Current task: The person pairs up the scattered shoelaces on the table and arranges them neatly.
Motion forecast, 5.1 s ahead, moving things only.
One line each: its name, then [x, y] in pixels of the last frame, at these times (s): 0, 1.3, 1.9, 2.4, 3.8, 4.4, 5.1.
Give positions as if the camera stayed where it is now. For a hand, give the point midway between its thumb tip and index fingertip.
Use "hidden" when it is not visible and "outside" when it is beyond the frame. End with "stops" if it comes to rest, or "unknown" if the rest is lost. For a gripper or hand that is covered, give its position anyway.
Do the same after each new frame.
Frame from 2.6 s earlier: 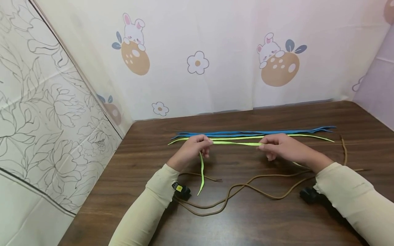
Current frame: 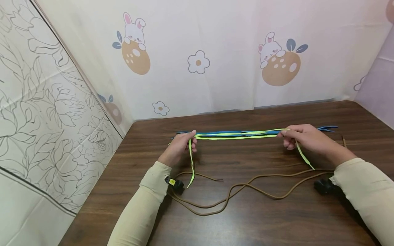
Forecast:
left hand: [202, 138] [199, 138] [196, 137] [190, 134] [181, 138] stops
right hand: [288, 135] [306, 127] [311, 123] [312, 123] [311, 125] [310, 128] [313, 129]

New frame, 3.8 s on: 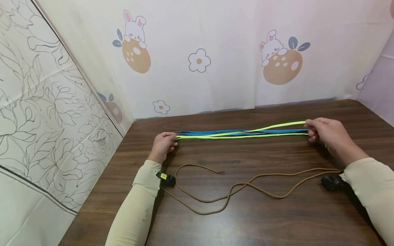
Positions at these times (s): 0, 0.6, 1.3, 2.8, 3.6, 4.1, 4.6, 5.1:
right hand: [312, 124] [312, 127] [314, 128] [341, 123] [342, 121] [339, 122] [336, 123] [336, 122]

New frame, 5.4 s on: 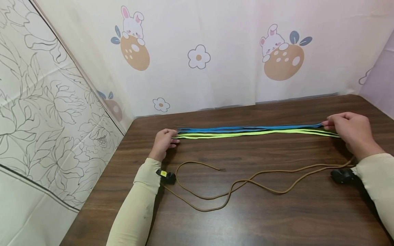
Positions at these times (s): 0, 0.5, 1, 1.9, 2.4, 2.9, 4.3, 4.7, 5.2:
left hand: [182, 132] [202, 138] [220, 148] [233, 166] [230, 170] [224, 148] [177, 120] stops
right hand: [337, 118] [331, 115] [322, 115] [317, 118] [313, 122] [303, 124] [284, 157] [281, 164] [281, 171]

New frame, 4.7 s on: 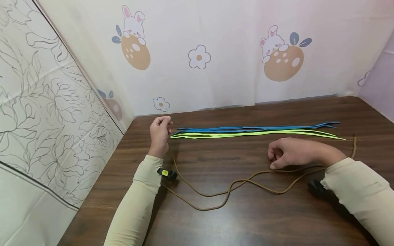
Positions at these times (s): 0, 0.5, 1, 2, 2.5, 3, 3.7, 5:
brown round shoelace: [249, 178] [249, 178] [248, 179] [244, 171] [242, 163] [243, 159] [245, 145] [246, 135]
left hand: [175, 118] [177, 120] [178, 121] [174, 121] [172, 121] [170, 123] [165, 125] [162, 126]
right hand: [279, 164] [280, 171] [280, 171] [277, 152] [280, 143] [283, 135] [297, 129] [314, 123]

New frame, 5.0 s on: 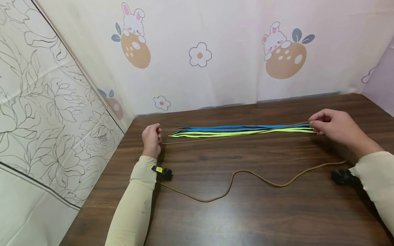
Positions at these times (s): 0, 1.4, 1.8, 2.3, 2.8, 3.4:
right hand: [317, 121] [347, 112] [350, 111] [359, 111] [360, 115] [363, 116]

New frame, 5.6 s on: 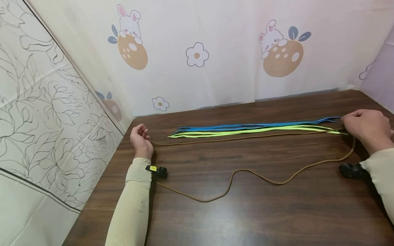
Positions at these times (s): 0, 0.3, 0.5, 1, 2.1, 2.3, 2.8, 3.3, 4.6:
left hand: [147, 125] [144, 126] [144, 127] [141, 129] [163, 120] [172, 119] [189, 121] [197, 122] [207, 128]

